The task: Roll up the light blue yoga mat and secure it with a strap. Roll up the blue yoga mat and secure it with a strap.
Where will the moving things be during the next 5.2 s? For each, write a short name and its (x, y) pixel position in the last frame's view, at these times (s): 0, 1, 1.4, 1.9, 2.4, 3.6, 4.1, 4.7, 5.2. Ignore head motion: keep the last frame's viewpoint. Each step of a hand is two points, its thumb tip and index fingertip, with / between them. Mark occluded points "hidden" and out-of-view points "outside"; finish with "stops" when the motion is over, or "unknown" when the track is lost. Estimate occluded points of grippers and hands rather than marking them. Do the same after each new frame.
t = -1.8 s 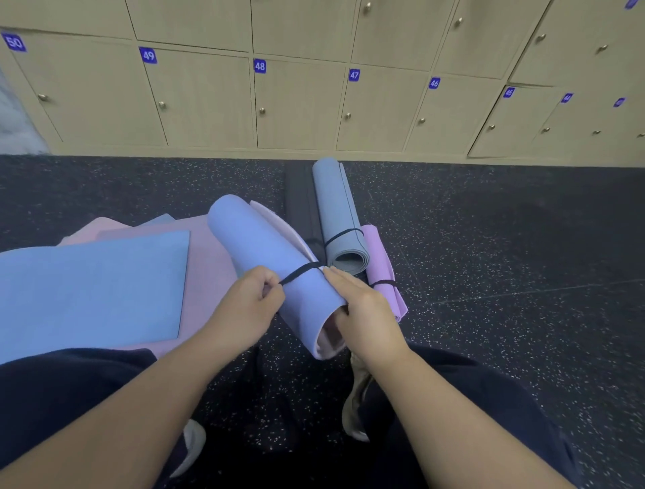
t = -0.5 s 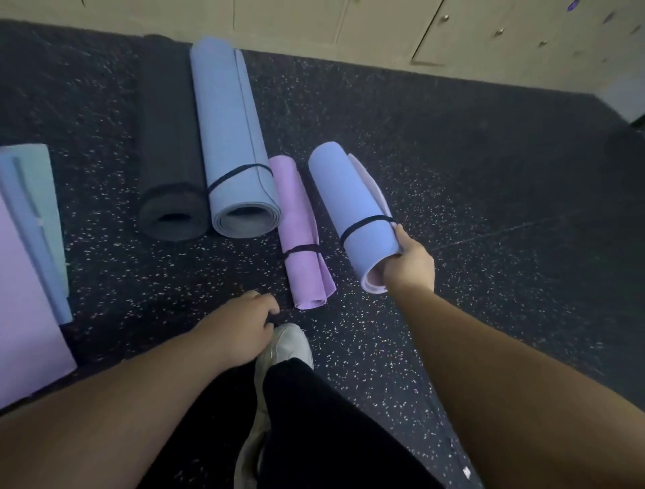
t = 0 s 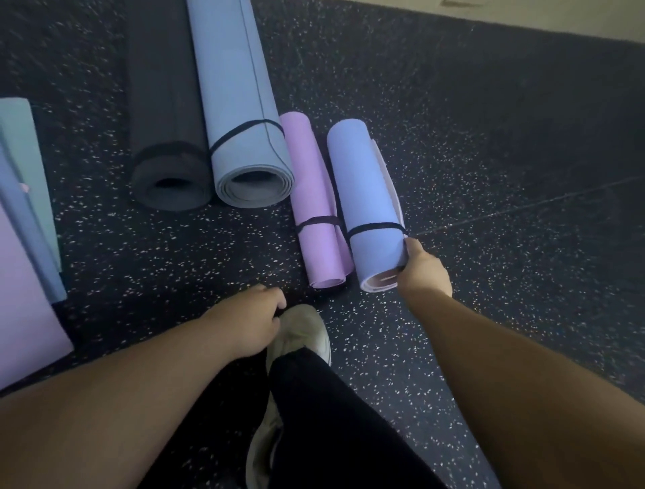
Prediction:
rolled periwinkle yoga mat with black strap: (367, 204) (195, 169) stops
sky blue yoga mat: outside outside outside outside outside outside outside outside (171, 98)
left hand: (282, 312)/(287, 298) (158, 269)/(175, 247) outside outside outside outside outside outside outside
right hand: (413, 266)/(406, 237) (270, 245)/(269, 223) (81, 269)/(72, 234) outside outside outside outside outside (61, 183)/(72, 160)

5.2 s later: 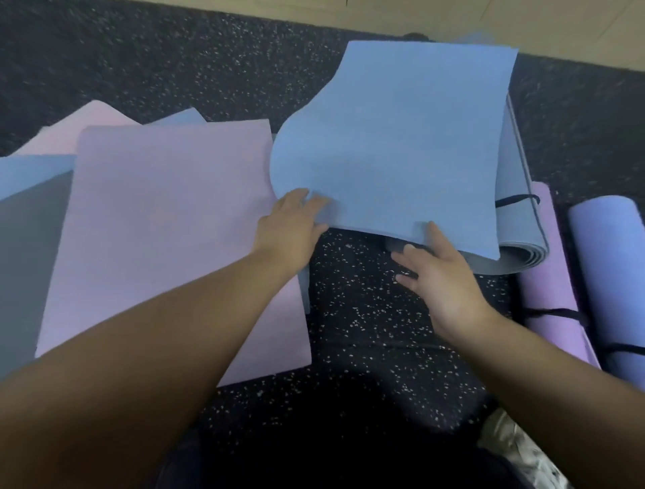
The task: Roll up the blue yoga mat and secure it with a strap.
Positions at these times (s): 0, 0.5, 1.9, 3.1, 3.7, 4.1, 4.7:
sky blue yoga mat: (398, 146) (408, 139) (419, 156) (301, 207) (314, 225) (315, 226) (314, 235)
left hand: (319, 219)/(325, 191) (331, 189)/(346, 182) (358, 205)/(400, 189) (220, 351)/(238, 338) (247, 373)/(247, 342) (232, 366)/(253, 324) (209, 437)/(242, 389)
right hand: (407, 243)/(407, 221) (426, 262)/(428, 250) (468, 281)/(461, 262) (346, 337)/(354, 340) (354, 358)/(346, 341) (337, 383)/(329, 336) (332, 417)/(307, 371)

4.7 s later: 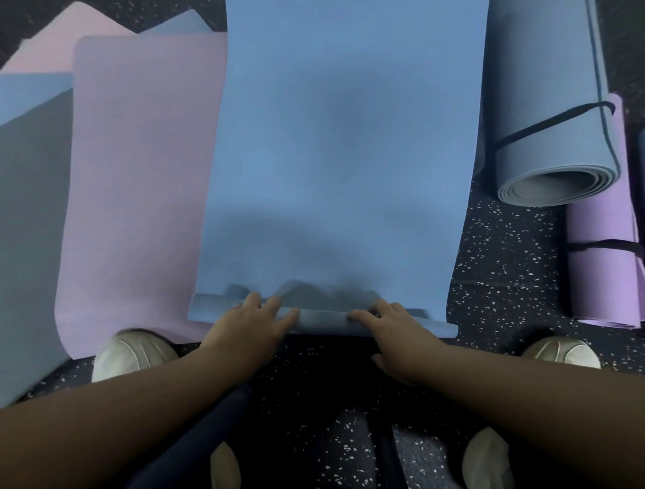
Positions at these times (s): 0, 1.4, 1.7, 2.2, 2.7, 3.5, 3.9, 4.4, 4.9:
sky blue yoga mat: (341, 166) (331, 163) (328, 164) (328, 158) (328, 154) (329, 149) (330, 143) stops
left hand: (249, 365)/(276, 322) (268, 291)/(276, 284) (259, 308)/(273, 296) (262, 286)/(290, 260) (254, 285)/(281, 260) (267, 309)/(289, 243) (285, 269)/(299, 213) (274, 240)/(288, 204) (267, 222)/(302, 189)
right hand: (370, 348)/(342, 306) (373, 298)/(363, 290) (374, 283)/(363, 281) (391, 295)/(377, 280) (384, 276)/(370, 259) (376, 306)/(368, 263) (371, 288)/(365, 235) (376, 273)/(366, 211) (388, 258)/(375, 207)

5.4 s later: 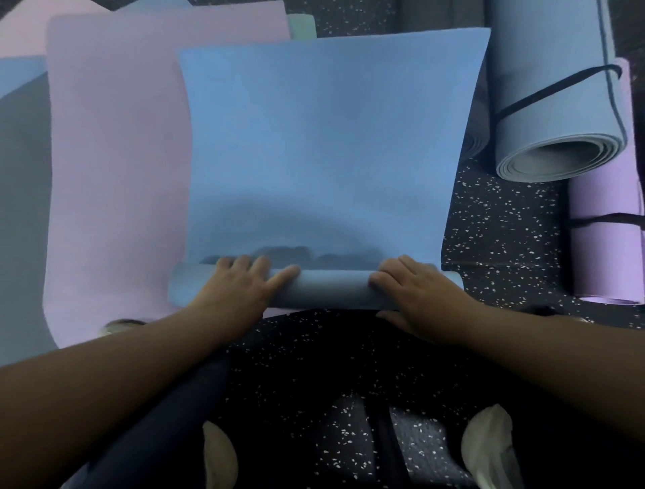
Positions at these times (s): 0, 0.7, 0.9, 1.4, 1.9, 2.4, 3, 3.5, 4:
sky blue yoga mat: (322, 181) (324, 179) (324, 176) (322, 166) (323, 162) (321, 157) (321, 157) (319, 153) (318, 147)
left hand: (242, 306)/(284, 265) (285, 299)/(300, 227) (263, 308)/(289, 221) (274, 288)/(296, 226) (295, 261)/(304, 188) (298, 243)/(306, 176) (278, 268)/(297, 194) (292, 237)/(306, 165) (271, 210)/(296, 164)
right hand: (381, 321)/(377, 283) (370, 284)/(363, 272) (385, 282)/(367, 269) (368, 230)/(371, 233) (389, 261)/(376, 226) (365, 295)/(357, 222) (374, 267)/(356, 195) (372, 234)/(362, 173) (374, 225)/(366, 171)

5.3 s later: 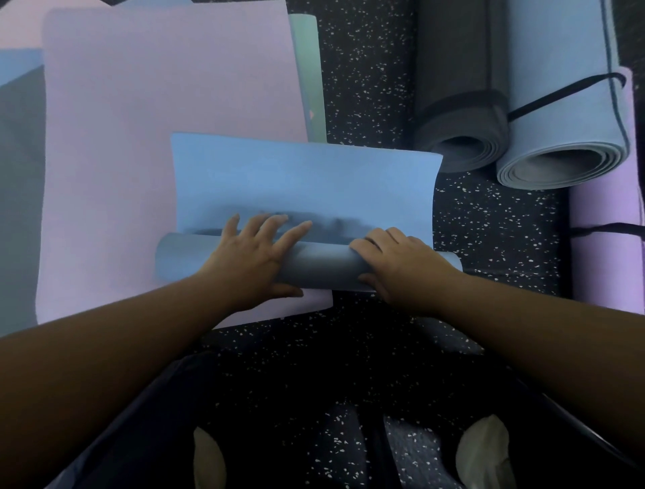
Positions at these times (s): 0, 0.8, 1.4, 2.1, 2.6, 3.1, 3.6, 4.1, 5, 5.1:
sky blue yoga mat: (305, 222) (305, 223) (307, 208) (307, 197) (307, 192) (307, 192) (319, 269) (320, 268) (324, 256) (324, 256)
left hand: (299, 294)/(298, 225) (299, 282)/(296, 225) (303, 264)/(307, 215) (291, 256)/(305, 199) (275, 238)/(299, 177) (272, 235)/(295, 178) (283, 312)/(312, 251) (306, 302)/(313, 246) (303, 305)/(326, 238) (302, 306)/(326, 238)
right hand: (361, 275)/(358, 244) (358, 267)/(351, 238) (374, 226)/(371, 207) (368, 271)/(363, 195) (371, 254)/(365, 179) (381, 248)/(366, 183) (357, 307)/(328, 266) (358, 289)/(334, 255) (429, 421)/(385, 403) (436, 441)/(381, 424)

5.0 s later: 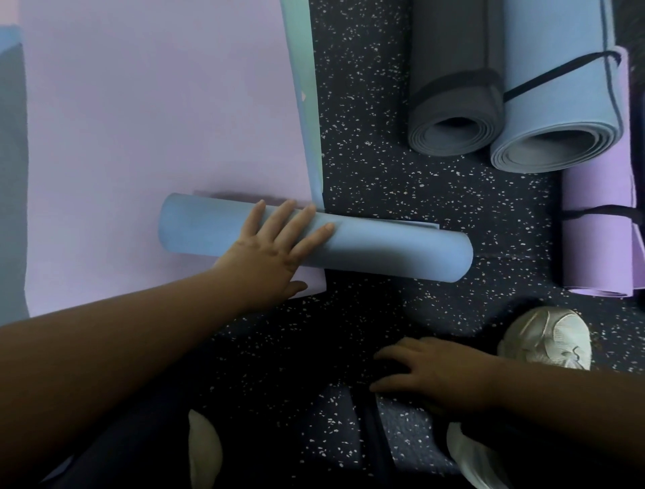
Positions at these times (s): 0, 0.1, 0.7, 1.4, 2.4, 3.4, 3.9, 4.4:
sky blue yoga mat: (316, 240) (317, 240) (317, 239) (317, 240) (313, 240) (317, 237) (310, 219) (307, 212)
black elastic strap: (375, 436) (375, 436) (375, 436) (381, 439) (385, 461) (366, 376) (437, 293) (479, 320)
left hand: (296, 290)/(318, 222) (295, 290)/(319, 222) (294, 290)/(319, 221) (283, 292)/(318, 223) (281, 294)/(315, 225) (293, 282)/(321, 216) (333, 263)/(339, 203) (366, 251)/(390, 194)
right hand: (421, 400)/(378, 384) (427, 420)/(374, 404) (382, 404)/(356, 397) (393, 425)/(371, 419) (410, 438)/(387, 435) (377, 357)/(369, 359) (434, 286)/(423, 284) (451, 331)/(417, 289)

